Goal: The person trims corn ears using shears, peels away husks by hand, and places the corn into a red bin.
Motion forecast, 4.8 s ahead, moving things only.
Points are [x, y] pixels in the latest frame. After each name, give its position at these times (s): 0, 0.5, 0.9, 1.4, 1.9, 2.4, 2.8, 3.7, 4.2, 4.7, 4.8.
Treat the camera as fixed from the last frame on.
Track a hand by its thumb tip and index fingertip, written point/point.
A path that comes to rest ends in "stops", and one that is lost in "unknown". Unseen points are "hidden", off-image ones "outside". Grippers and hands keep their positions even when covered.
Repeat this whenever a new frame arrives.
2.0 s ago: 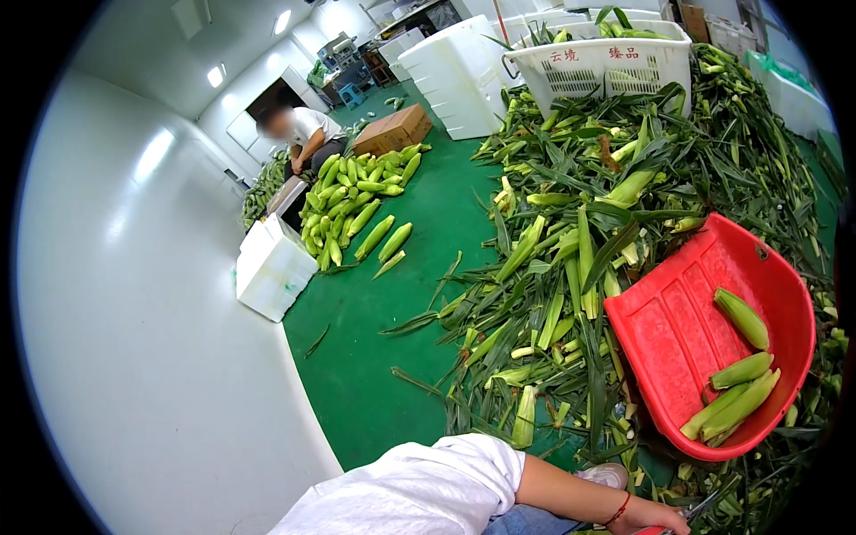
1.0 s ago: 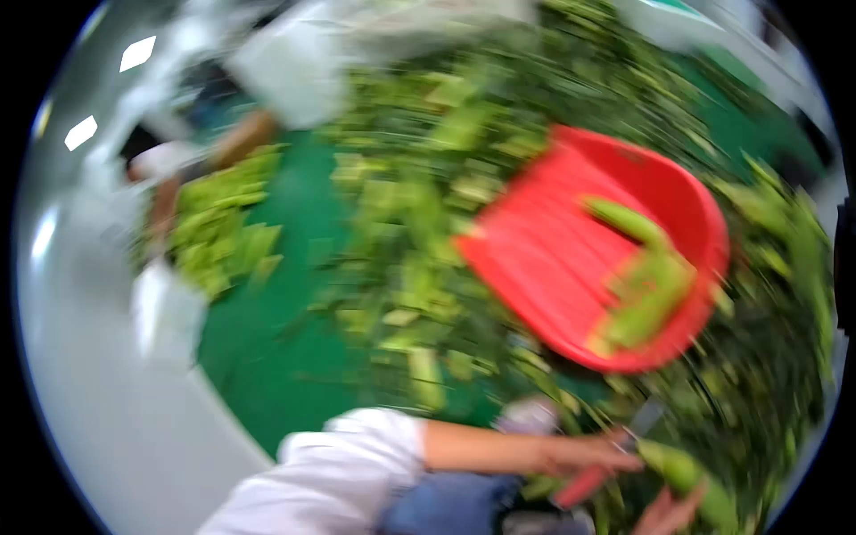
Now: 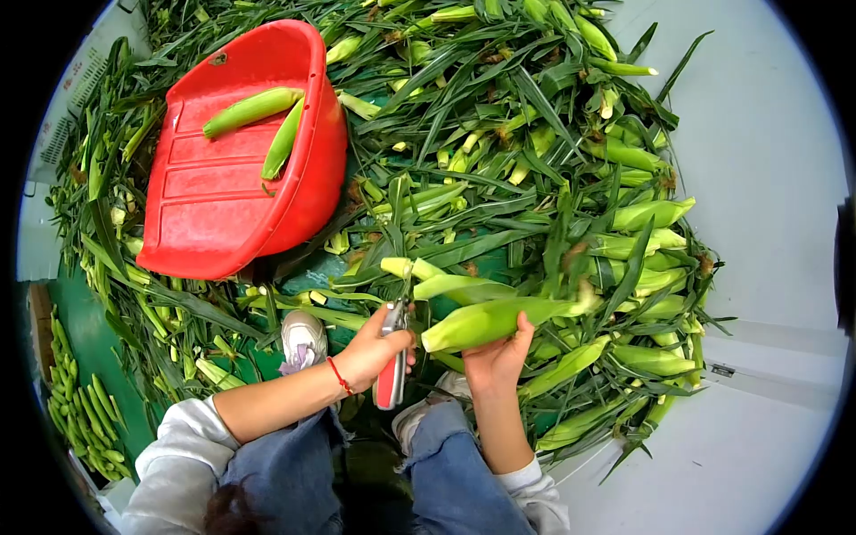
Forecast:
red-handled pruning shears: [397, 334] [442, 353] [376, 309] [398, 341] [374, 308] [394, 278] [367, 282] [355, 295] [343, 282] [345, 282] [353, 263]
corn ear with pale inner husk: [495, 321] [531, 295] [518, 325] [469, 313] [473, 345] [460, 326] [429, 329] [405, 324] [407, 305] [430, 301] [424, 293]
left hand: [411, 337]/[412, 308] [432, 375]/[437, 328] [394, 334]/[398, 292] [399, 364]/[412, 301] [372, 333]/[386, 282] [399, 297]/[399, 254] [391, 294]/[390, 263] [359, 303]/[378, 271] [354, 314]/[370, 265] [380, 328]/[378, 277] [393, 314]/[378, 252]
right hand: [531, 314]/[500, 296] [513, 318]/[514, 298] [557, 315]/[522, 290] [473, 347]/[497, 321] [476, 356]/[471, 335] [482, 306]/[440, 323] [433, 335]/[440, 317] [451, 298]/[435, 297] [443, 295]/[442, 284] [453, 269]/[446, 260] [431, 276]/[431, 272]

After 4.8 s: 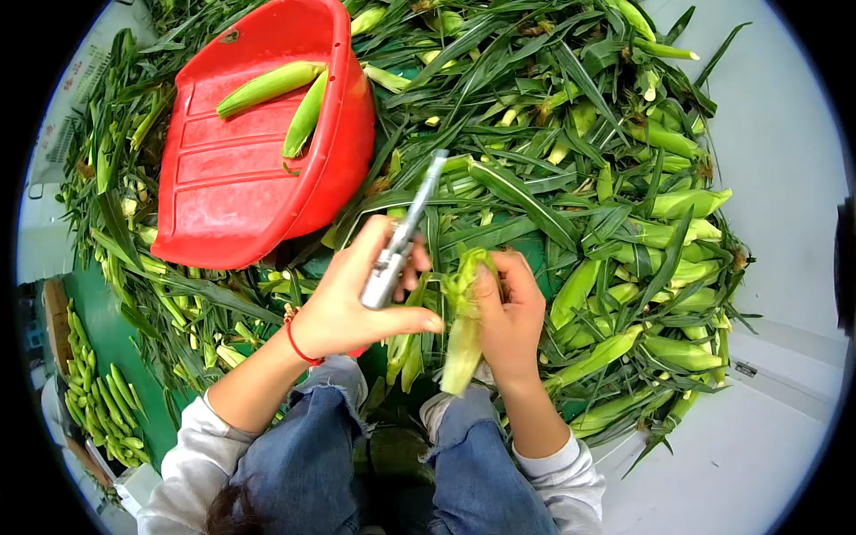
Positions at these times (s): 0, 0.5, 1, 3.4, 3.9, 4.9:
red-handled pruning shears: [395, 257] [391, 247] [391, 257] hidden [434, 331] [425, 330]
corn ear with pale inner husk: [471, 288] [459, 304] [465, 324] hidden hidden hidden
green corn ear: [574, 293] [574, 293] [574, 293] [574, 293] [574, 293] [486, 316]
left hand: [440, 315]/[422, 244] [410, 259]/[429, 217] [396, 299]/[428, 245] unknown
right hand: [480, 270]/[479, 264] [515, 263]/[493, 253] [528, 269]/[491, 264] unknown

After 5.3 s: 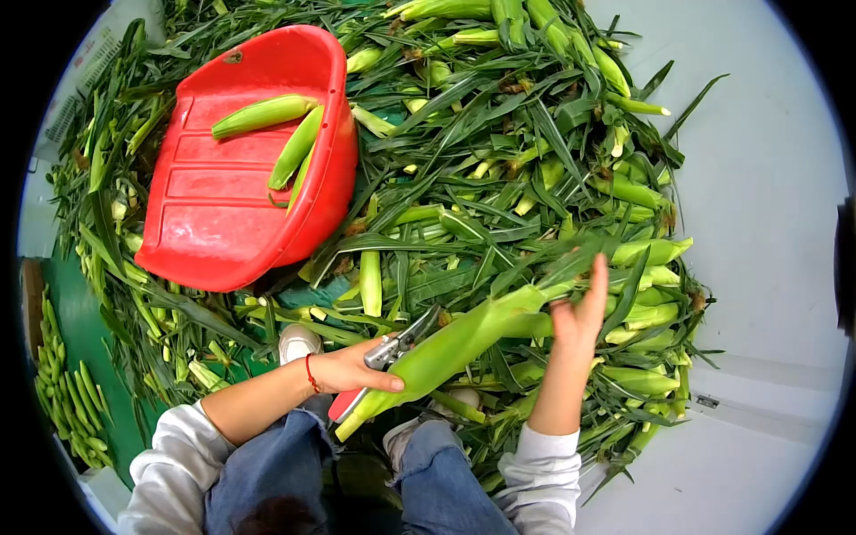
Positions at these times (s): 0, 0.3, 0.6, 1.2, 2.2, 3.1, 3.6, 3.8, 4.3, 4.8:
red-handled pruning shears: [384, 354] [389, 331] [374, 309] [384, 372] [400, 377] [374, 359] [386, 289] [379, 292] [398, 309] [360, 321]
green corn ear: [448, 348] [455, 326] [497, 313] [527, 332] [491, 329] [483, 361] [447, 353] [429, 343] [441, 337] [451, 349]
left hand: [403, 386]/[416, 351] [413, 360]/[422, 321] [397, 344]/[384, 281] [405, 380]/[414, 357] [397, 402]/[406, 342] [378, 381]/[394, 341] [416, 310]/[411, 270] [394, 316]/[405, 281] [411, 328]/[423, 288] [387, 354]/[392, 296]
right hand: [602, 263]/[582, 256] [488, 332]/[468, 311] [503, 315]/[510, 295] [551, 329]/[545, 311] [478, 358]/[508, 324] [486, 356]/[480, 334] [436, 355]/[447, 331] [418, 364]/[446, 329] [470, 324]/[447, 294] [445, 326]/[461, 297]

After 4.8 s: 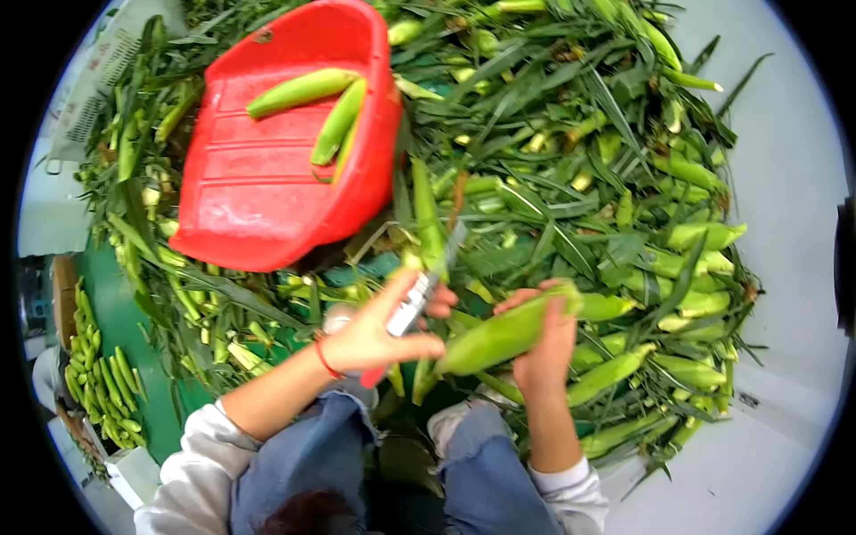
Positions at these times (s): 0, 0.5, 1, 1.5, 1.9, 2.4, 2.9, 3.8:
red-handled pruning shears: [415, 301] [268, 238] [437, 350] [473, 367] [463, 344] [443, 309] [425, 335] [374, 256]
green corn ear: [508, 332] [261, 184] [335, 138] stops
green corn ear: [599, 308] [577, 304] [575, 294] [592, 312] [569, 305] [502, 294] [522, 324] [299, 141]
green corn ear: [605, 376] [605, 376] [605, 376] [605, 376] [605, 376] [605, 376] [605, 376] [649, 311]
left hand: [444, 339]/[450, 274] [239, 196]/[279, 180] [435, 359]/[471, 317] [486, 375]/[498, 356] [467, 369]/[486, 315] [435, 327]/[464, 268] [441, 373]/[448, 323] [372, 290]/[409, 221]
right hand: [507, 307]/[524, 276] [567, 312]/[565, 288] [639, 278]/[611, 259] [623, 304]/[633, 297] [575, 297]/[589, 276] [514, 331]/[542, 294] [519, 334]/[535, 298] [682, 321]/[678, 300]

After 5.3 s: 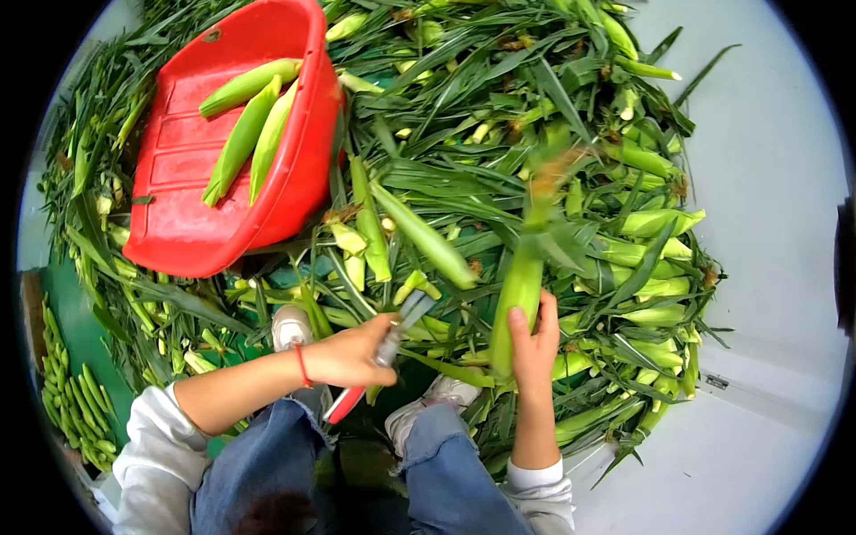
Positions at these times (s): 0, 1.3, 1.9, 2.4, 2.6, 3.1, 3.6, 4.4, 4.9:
red-handled pruning shears: [388, 348] [380, 281] [383, 286] [403, 278] [373, 283] [378, 292] [368, 363] [352, 296] [399, 328]
green corn ear: [519, 301] [438, 319] [445, 320] [424, 334] [444, 329] [433, 337] [428, 359] [196, 135] [196, 135]
green corn ear: [535, 341] [535, 341] [535, 341] [535, 341] [535, 341] [535, 341] [535, 341] [506, 334] [504, 270]
left hand: [392, 369]/[397, 318] [398, 292]/[408, 257] [398, 333]/[418, 279] [405, 314]/[410, 266] [394, 305]/[402, 258] [405, 335]/[413, 278] [377, 400]/[372, 351] [382, 329]/[386, 277] [414, 361]/[414, 298]
right hand: [514, 308]/[527, 290] [448, 332]/[439, 298] [472, 316]/[461, 279] [434, 319]/[434, 311] [485, 302]/[472, 303] [493, 293]/[474, 287] [511, 285]/[510, 272] [505, 346]/[509, 314] [466, 333]/[475, 297]

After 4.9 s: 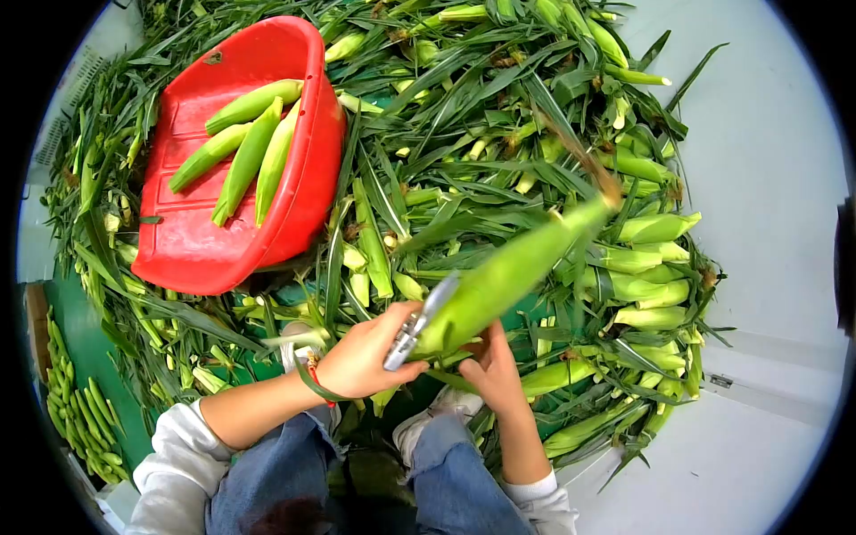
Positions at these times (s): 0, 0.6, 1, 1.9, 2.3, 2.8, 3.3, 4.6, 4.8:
red-handled pruning shears: [408, 337] [420, 391] [409, 367] [407, 366] [419, 290] [427, 350] [403, 349] [195, 235] [257, 259]
green corn ear: [502, 281] [568, 316] [543, 302] [472, 331] [456, 338] [459, 327] [470, 331] [191, 184] [267, 153]
left hand: [422, 367]/[421, 309] [436, 404]/[447, 374] [422, 387]/[431, 351] [411, 383]/[423, 321] [416, 318]/[423, 263] [428, 376]/[439, 305] [408, 370]/[413, 313] [159, 208]/[203, 185] [227, 247]/[282, 211]
right hand: [470, 341]/[478, 307] [566, 312]/[582, 292] [521, 324]/[554, 290] [470, 350]/[500, 314] [488, 330]/[465, 313] [490, 331]/[476, 305] [494, 325]/[473, 315] [555, 370]/[560, 368] [558, 368]/[565, 377]

